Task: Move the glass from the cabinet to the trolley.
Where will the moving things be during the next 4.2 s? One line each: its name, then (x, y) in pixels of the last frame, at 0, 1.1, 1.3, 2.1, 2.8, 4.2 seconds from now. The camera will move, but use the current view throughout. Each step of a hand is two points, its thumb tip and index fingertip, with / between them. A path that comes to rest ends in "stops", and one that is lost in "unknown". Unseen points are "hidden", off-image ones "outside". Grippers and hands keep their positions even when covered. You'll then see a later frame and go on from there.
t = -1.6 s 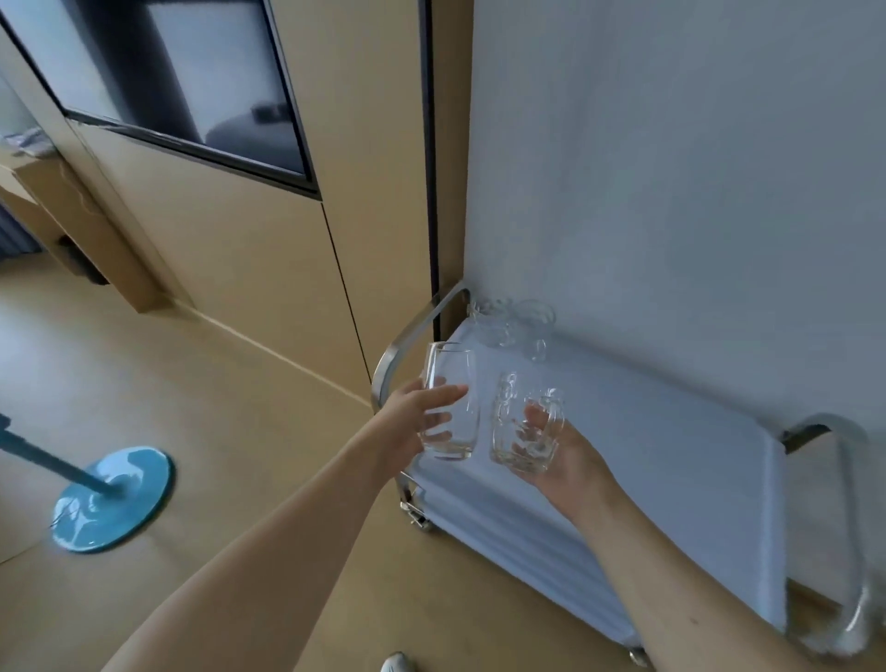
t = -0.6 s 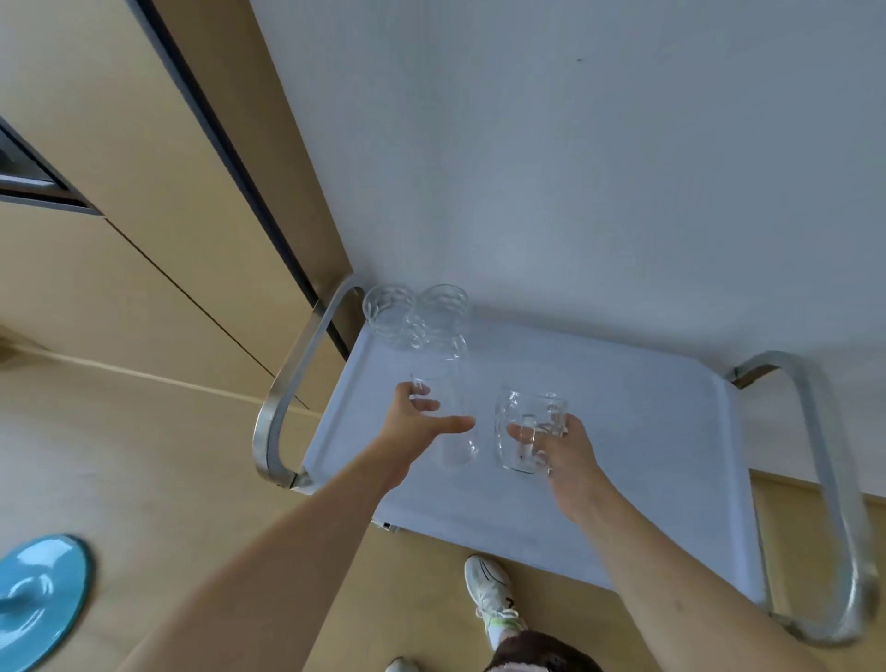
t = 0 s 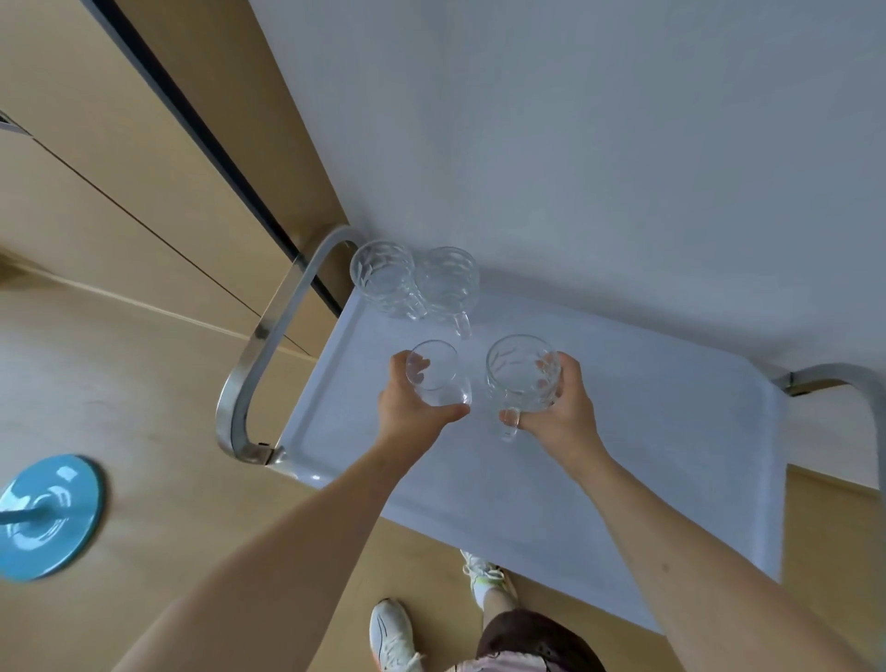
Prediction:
smooth clear glass tumbler: (439, 377) (450, 383) (450, 382) (451, 383) (449, 382) (318, 505)
patterned glass mug with handle: (523, 377) (522, 342) (516, 328) (506, 303) (505, 306) (513, 295)
left hand: (469, 405)/(423, 359) (469, 421)/(433, 359) (469, 420)/(433, 357) (466, 419)/(433, 363) (466, 418)/(431, 359) (343, 542)/(298, 455)
right hand: (497, 419)/(538, 359) (497, 371)/(533, 322) (496, 353)/(529, 301) (438, 317)/(472, 240) (444, 321)/(465, 245) (390, 581)/(460, 503)

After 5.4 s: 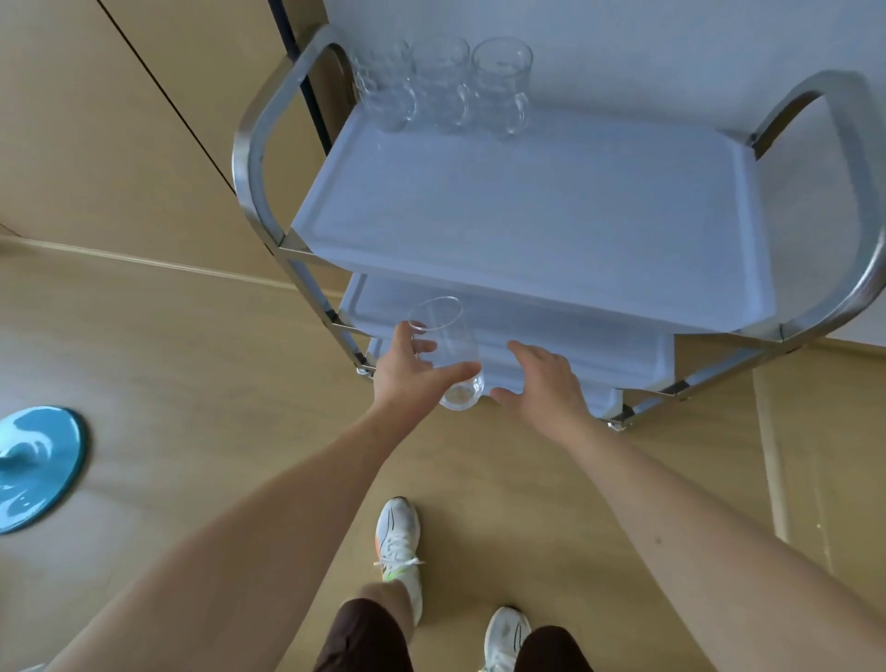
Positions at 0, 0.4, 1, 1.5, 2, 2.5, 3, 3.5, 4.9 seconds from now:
smooth clear glass tumbler: (448, 352) (456, 357) (467, 339) (467, 321) (464, 308) (456, 288) (456, 242) (465, 211) (461, 226)
left hand: (478, 364)/(430, 328) (477, 361)/(440, 332) (487, 336)/(454, 305) (485, 321)/(451, 289) (473, 314)/(441, 278) (430, 280)/(421, 264) (428, 278)/(425, 269) (428, 277)/(426, 268) (427, 279)/(420, 279)
right hand: (492, 386)/(513, 339) (496, 378)/(512, 339) (500, 345)/(510, 316) (492, 339)/(498, 314) (468, 330)/(494, 294) (444, 308)/(472, 272) (445, 254)/(473, 229) (452, 222)/(484, 195) (454, 275)/(466, 270)

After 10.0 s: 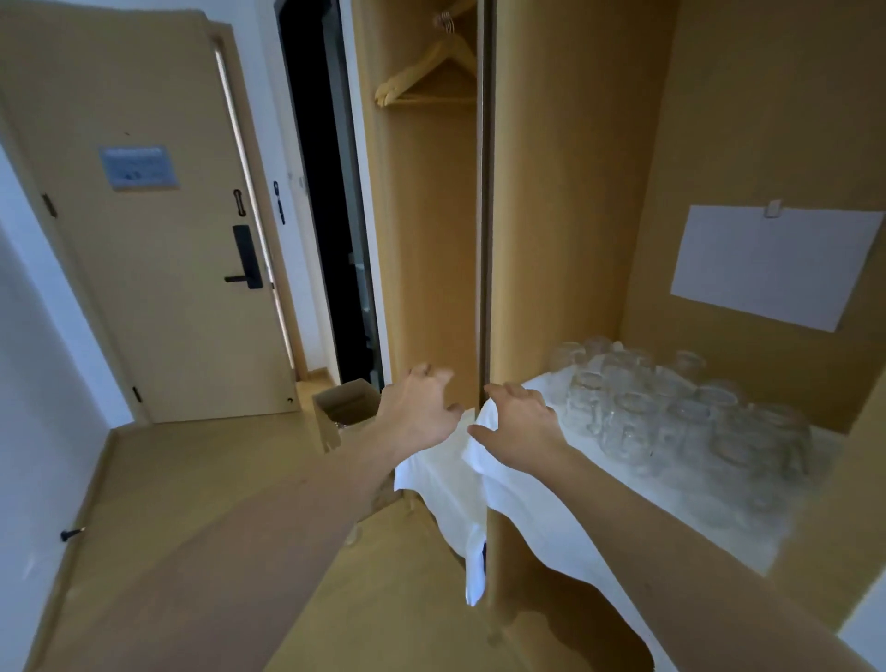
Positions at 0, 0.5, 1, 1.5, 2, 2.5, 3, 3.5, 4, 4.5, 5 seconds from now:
patterned glass mug with handle: hidden hidden hidden (641, 370) (641, 370) (641, 370) (642, 371) (642, 369) (649, 313) (665, 256) (669, 231)
smooth clear glass tumbler: (687, 371) (687, 371) (687, 371) (687, 371) (687, 371) (687, 371) (685, 371) (687, 374) (713, 327) (751, 278) (755, 263)
left hand: (461, 403)/(449, 370) (495, 378)/(490, 359) (501, 358)/(504, 344) (548, 356)/(558, 343) (611, 327)/(614, 314) (643, 339)/(650, 325) (656, 372)/(661, 364) (651, 373)/(655, 361) (662, 305)/(664, 288) (671, 229)/(650, 230) (653, 214)/(660, 228)
right hand: (471, 423)/(489, 389) (499, 398)/(522, 372) (508, 382)/(538, 362) (551, 379)/(585, 363) (622, 353)/(652, 341) (659, 353)/(689, 344) (663, 374)/(684, 353) (664, 376)/(686, 354) (680, 326)/(723, 304) (721, 263)/(785, 278) (724, 254)/(772, 275)

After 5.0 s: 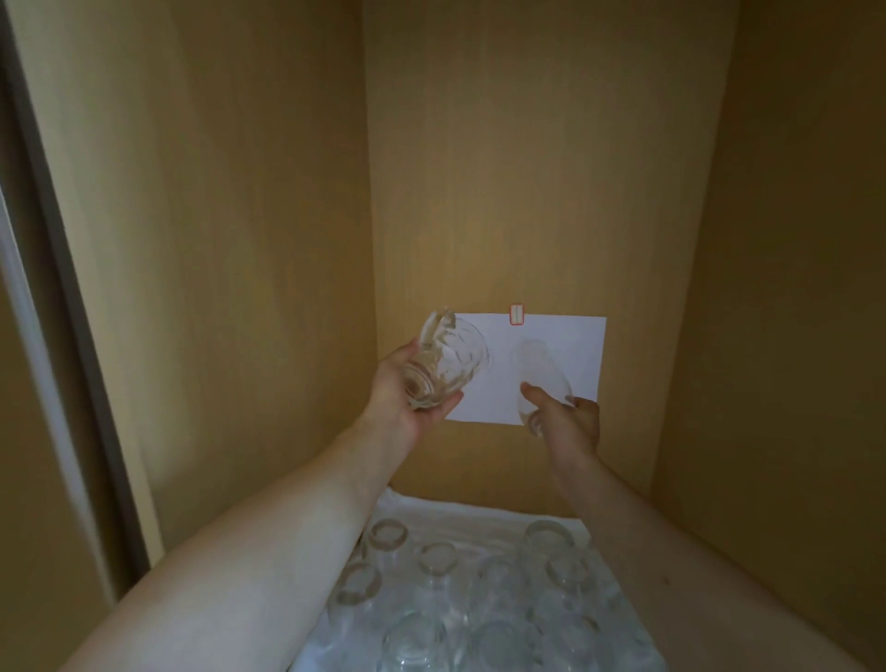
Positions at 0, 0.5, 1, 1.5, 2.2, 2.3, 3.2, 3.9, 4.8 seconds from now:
patterned glass mug with handle: (446, 359) (437, 348) (428, 409) (492, 581) hidden hidden hidden hidden hidden
smooth clear glass tumbler: (543, 385) (535, 398) (568, 470) outside hidden hidden hidden hidden hidden
left hand: (428, 343)/(434, 357) (416, 332)/(443, 343) (393, 390)/(428, 401) (497, 549)/(526, 579) unknown
right hand: (521, 385)/(561, 396) (514, 393)/(558, 398) (517, 487)/(593, 474) outside unknown

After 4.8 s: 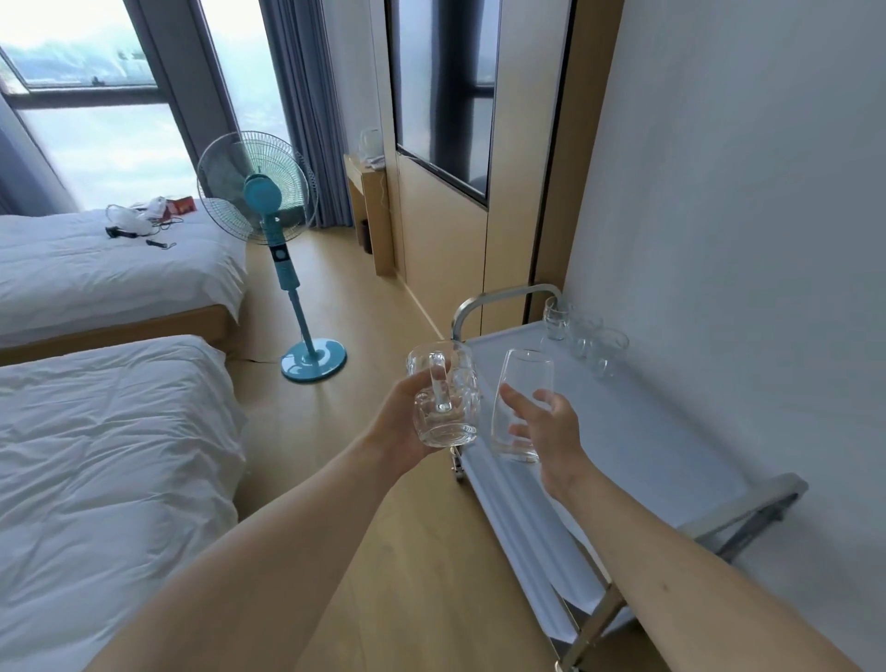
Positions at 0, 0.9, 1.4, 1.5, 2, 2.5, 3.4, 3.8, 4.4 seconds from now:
patterned glass mug with handle: (444, 394) (478, 323) (503, 334) (508, 336) (551, 361) (573, 366) (563, 371) (568, 375) (629, 382)
smooth clear glass tumbler: (522, 405) (532, 362) (545, 377) (550, 380) (587, 397) (616, 404) (599, 419) (597, 421) (629, 438)
left hand: (456, 374)/(469, 385) (494, 314)/(491, 329) (520, 323)/(518, 344) (528, 326)/(521, 345) (570, 350)/(566, 372) (584, 374)/(564, 361) (564, 391)/(558, 361) (548, 379)/(588, 363) (609, 388)/(647, 370)
right hand: (504, 383)/(530, 390) (519, 339)/(546, 361) (535, 352)/(562, 379) (541, 356)/(567, 382) (577, 376)/(605, 400) (592, 392)/(627, 409) (572, 409)/(616, 421) (572, 410)/(613, 424) (604, 423)/(645, 446)

